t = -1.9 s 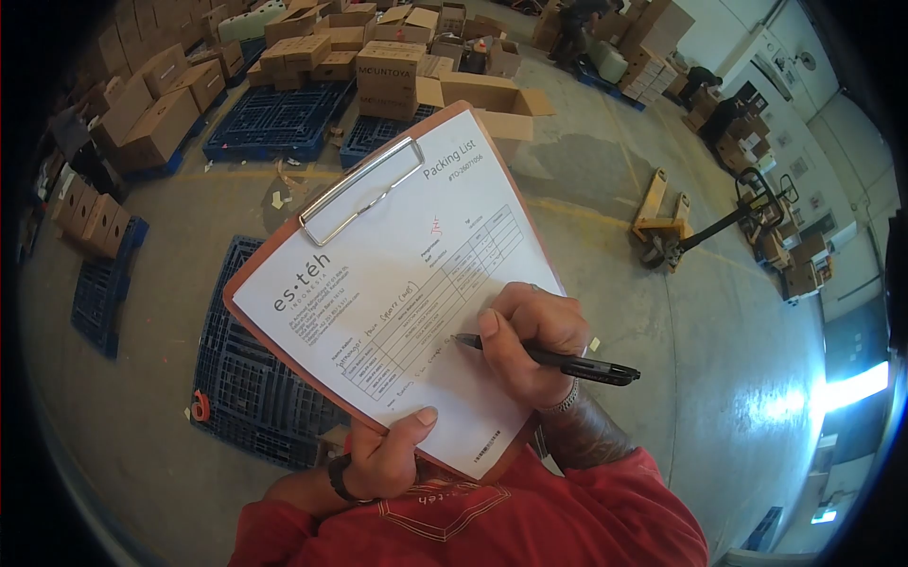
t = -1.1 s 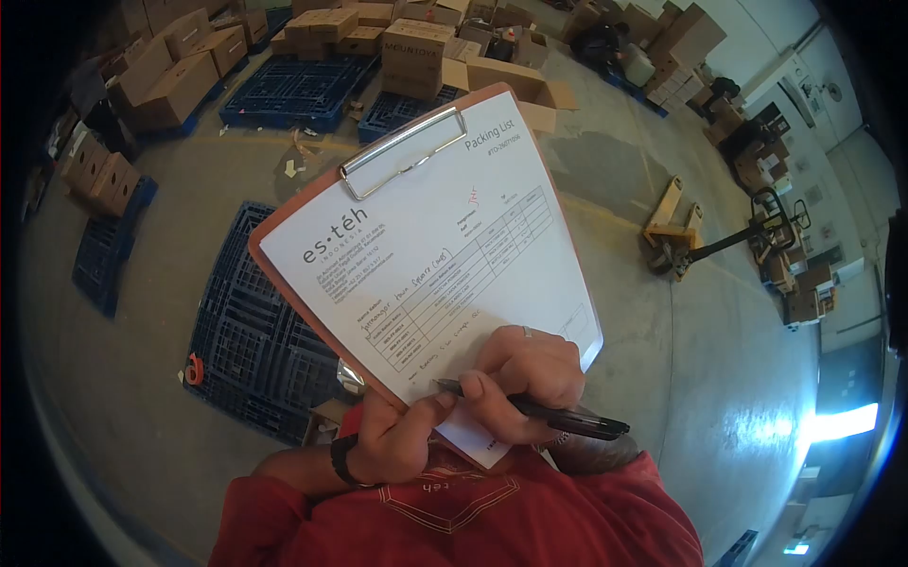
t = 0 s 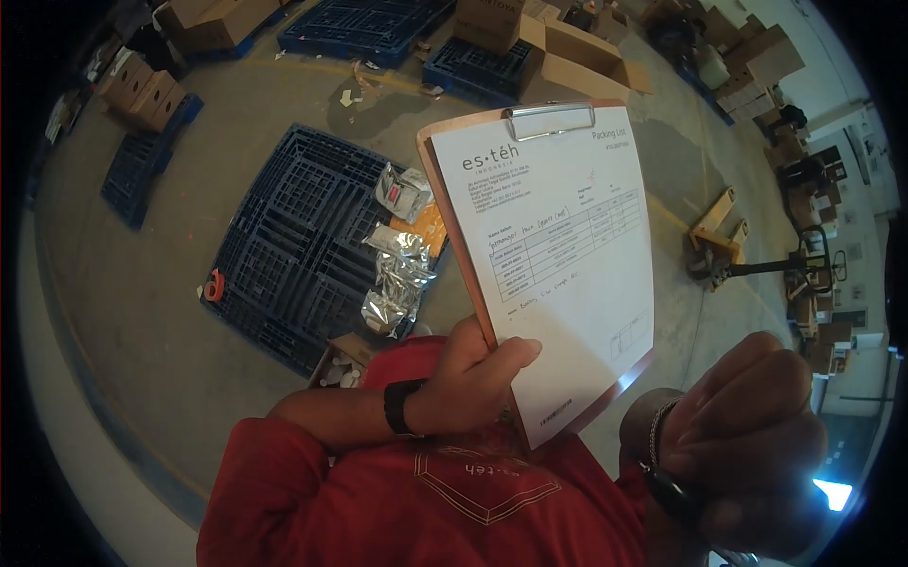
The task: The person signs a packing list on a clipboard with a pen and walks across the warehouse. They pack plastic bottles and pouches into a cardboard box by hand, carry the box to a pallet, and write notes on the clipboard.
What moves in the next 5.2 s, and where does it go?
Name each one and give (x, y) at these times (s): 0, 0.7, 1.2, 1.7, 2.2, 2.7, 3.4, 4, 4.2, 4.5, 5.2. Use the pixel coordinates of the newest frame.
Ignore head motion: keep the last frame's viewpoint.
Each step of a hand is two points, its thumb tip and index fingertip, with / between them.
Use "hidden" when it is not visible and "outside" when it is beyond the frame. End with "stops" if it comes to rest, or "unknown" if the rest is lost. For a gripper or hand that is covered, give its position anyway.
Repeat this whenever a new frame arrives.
brown clipboard with packing list: (550, 258) (551, 256) (545, 251) (538, 247) (535, 245) (537, 244) (534, 245) (533, 240) (534, 239) (534, 238) (528, 234)
black pen: (684, 507) (649, 378) (638, 383) (639, 382) (638, 383) (645, 385) (646, 388) (651, 378) (653, 374) (653, 365) (653, 362)
left hand: (529, 346)/(556, 313) (535, 361)/(561, 331) (537, 371)/(562, 337) (532, 371)/(557, 337) (527, 374)/(552, 337) (532, 380)/(556, 340) (530, 383)/(552, 343) (529, 381)/(554, 341) (531, 379)/(554, 342) (527, 371)/(549, 334) (515, 367)/(537, 325)
right hand: outside/(722, 548) (585, 343)/(608, 363) (565, 333)/(608, 364) (570, 329)/(613, 361) (577, 325)/(619, 358) (581, 335)/(622, 364) (588, 331)/(626, 362) (587, 317)/(629, 357) (587, 315)/(630, 352) (591, 306)/(629, 345) (595, 299)/(632, 339)

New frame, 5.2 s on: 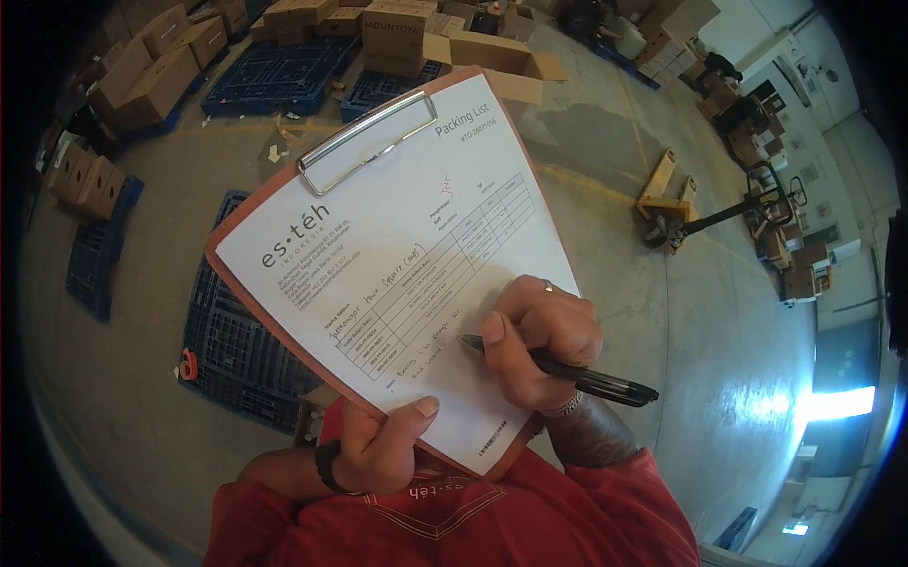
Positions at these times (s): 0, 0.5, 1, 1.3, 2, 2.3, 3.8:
brown clipboard with packing list: (406, 271) (403, 270) (401, 265) (401, 263) (409, 265) (435, 284) (546, 249)
black pen: (562, 370) (560, 364) (560, 354) (560, 351) (568, 345) (535, 430) (653, 323)
left hand: (423, 401)/(437, 356) (419, 404)/(431, 354) (419, 401)/(435, 352) (418, 398)/(434, 347) (421, 393)/(435, 343) (431, 366)/(455, 333) (543, 339)/(563, 302)
right hand: (481, 321)/(532, 351) (475, 319)/(527, 349) (478, 305)/(525, 337) (482, 299)/(526, 334) (499, 298)/(537, 334) (483, 469)/(530, 390) (640, 317)/(612, 294)

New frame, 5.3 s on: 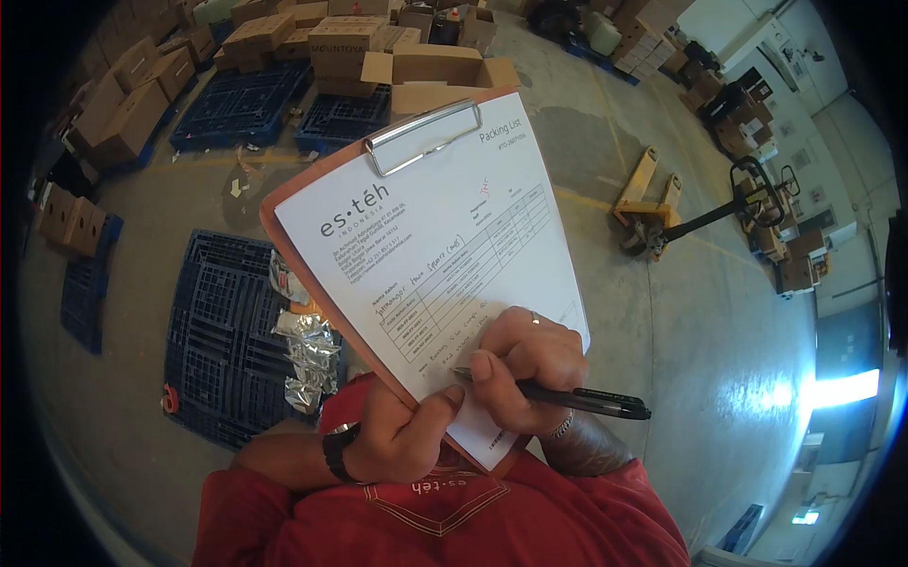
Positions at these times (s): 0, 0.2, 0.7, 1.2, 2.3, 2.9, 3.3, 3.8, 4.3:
black pen: (556, 395) (552, 395) (555, 392) (555, 396) (564, 391) (570, 373) (571, 369) (581, 363) (581, 358)
left hand: (448, 392)/(472, 355) (447, 392)/(469, 355) (445, 391)/(467, 353) (443, 395)/(466, 351) (445, 403)/(461, 350) (444, 399)/(458, 334) (448, 391)/(464, 336) stops
right hand: (466, 359)/(511, 384) (464, 359)/(510, 382) (465, 350)/(515, 378) (469, 350)/(519, 381) (479, 349)/(531, 380) (490, 329)/(534, 360) (498, 320)/(537, 350) (496, 320)/(546, 353) (508, 316)/(548, 342)

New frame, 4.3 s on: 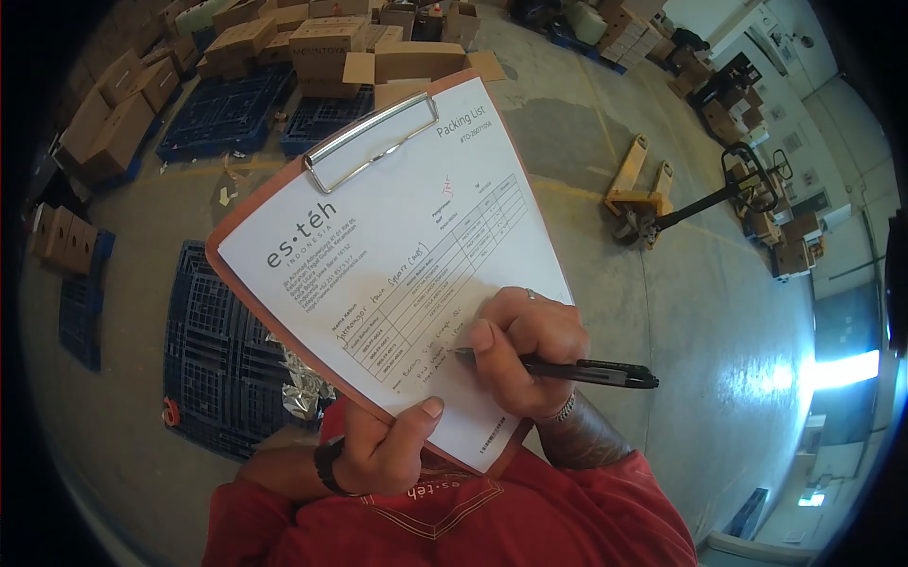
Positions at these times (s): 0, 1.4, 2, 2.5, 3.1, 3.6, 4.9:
brown clipboard with packing list: (406, 271) (413, 271) (413, 275) (419, 274) (419, 270) (419, 264) (627, 233)
black pen: (559, 369) (572, 361) (568, 359) (574, 352) (578, 349) (573, 352) (637, 287)
left hand: (428, 405)/(438, 352) (431, 410)/(438, 344) (435, 409)/(441, 352) (438, 406)/(450, 352) (438, 413)/(446, 346) (439, 405)/(450, 345) outside
right hand: (481, 328)/(523, 353) (490, 321)/(534, 352) (491, 321)/(533, 352) (498, 311)/(538, 344) (505, 307)/(544, 340) (494, 314)/(540, 343) (612, 264)/(600, 265)

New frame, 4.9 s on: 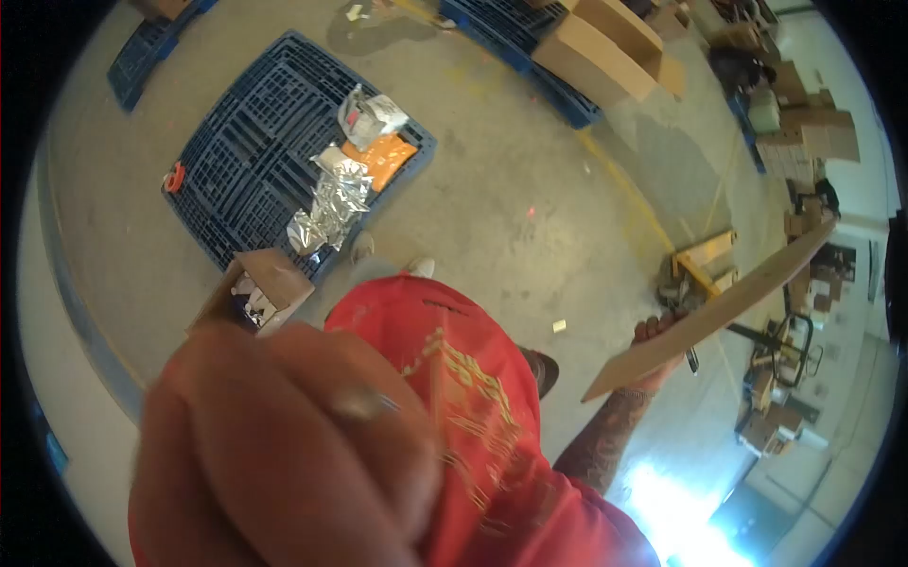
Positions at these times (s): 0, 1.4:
brown clipboard with packing list: (717, 309) (640, 179)
black pen: (691, 356) (679, 283)
left hand: outside (133, 369)/(151, 318)
right hand: (687, 322)/(678, 315) (682, 237)/(664, 227)

